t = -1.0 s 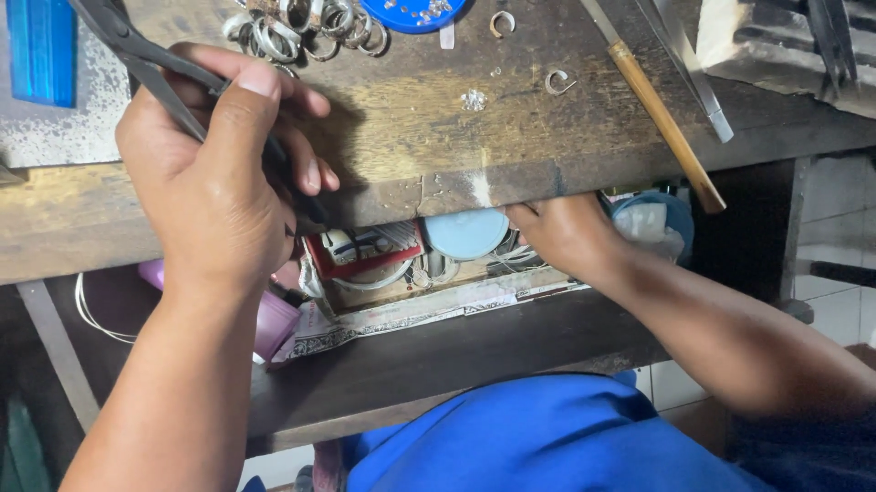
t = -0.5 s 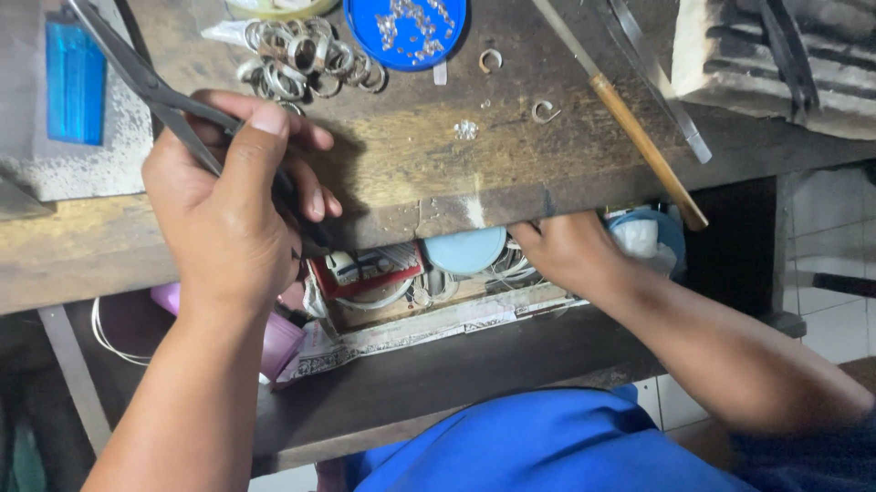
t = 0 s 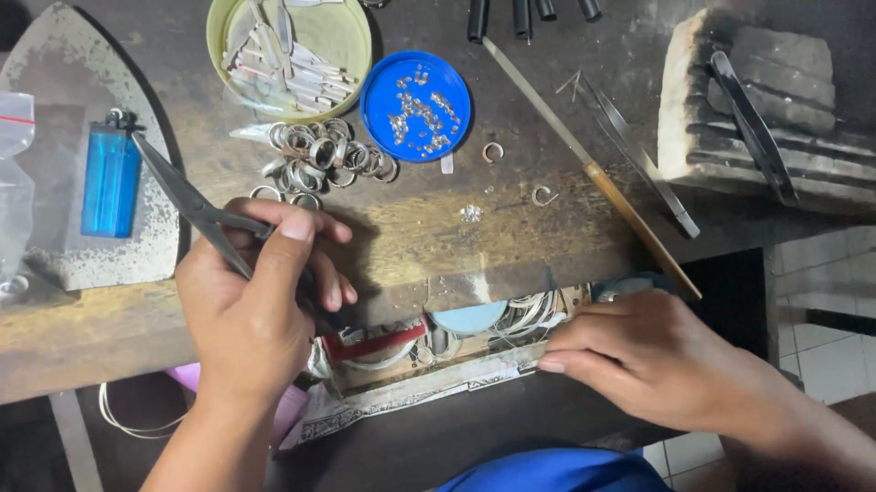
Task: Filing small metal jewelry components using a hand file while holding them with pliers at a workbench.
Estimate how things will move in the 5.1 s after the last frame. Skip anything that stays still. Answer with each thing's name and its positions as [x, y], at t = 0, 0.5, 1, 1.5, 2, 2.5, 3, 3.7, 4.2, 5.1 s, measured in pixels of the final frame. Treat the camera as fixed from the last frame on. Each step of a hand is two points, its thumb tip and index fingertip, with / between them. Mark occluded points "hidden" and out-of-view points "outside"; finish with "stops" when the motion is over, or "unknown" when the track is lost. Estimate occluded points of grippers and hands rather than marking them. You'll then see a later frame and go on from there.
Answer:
thin metal strip: [534, 364] [435, 225] [462, 212] [534, 197] [535, 202] [532, 205] [541, 198] [488, 206] [485, 202] [508, 195]
right hand: [549, 365]/[550, 358] [455, 230]/[442, 209] [478, 209]/[476, 228] [539, 204]/[546, 181] [538, 206]/[546, 177] [538, 209]/[542, 182] [546, 205]/[548, 181] [505, 208]/[504, 188] [497, 205]/[504, 184] [564, 184]/[520, 184]

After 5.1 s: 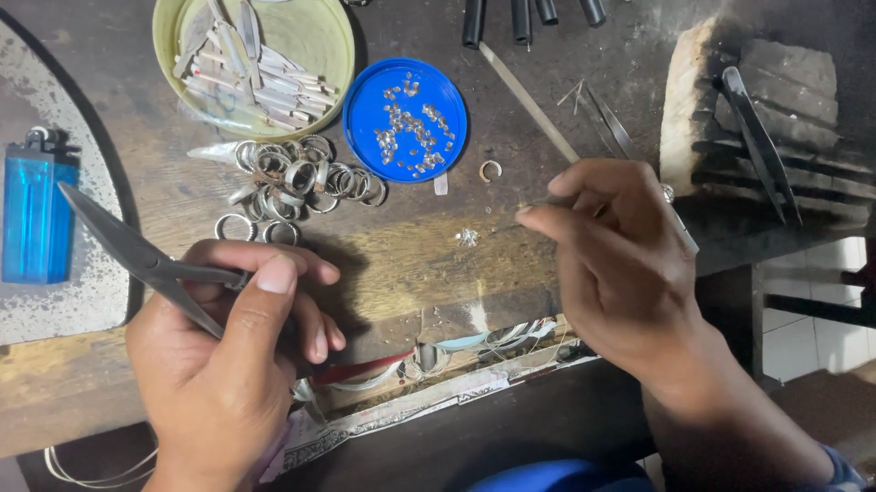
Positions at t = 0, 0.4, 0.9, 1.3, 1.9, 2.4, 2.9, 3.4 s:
dark metal snips: [159, 271] [155, 270] [160, 275] [157, 271] [156, 264] [434, 363] [454, 378] [456, 373]
thin metal strip: [515, 225] [516, 227] [504, 241] [524, 229] [492, 228] [551, 278] [522, 308] [507, 321]
left hand: [282, 264]/[301, 281] [281, 264]/[298, 281] [284, 270]/[298, 285] [282, 264]/[294, 282] [280, 261]/[294, 276] [474, 372]/[463, 375] [479, 387]/[459, 388] [475, 385]/[457, 375]
right hand: [575, 214]/[528, 215] [558, 235]/[528, 231] [511, 244]/[514, 255] [544, 243]/[542, 242] [508, 229]/[509, 249] [563, 279]/[555, 292] [537, 303]/[524, 310] [519, 319]/[506, 321]

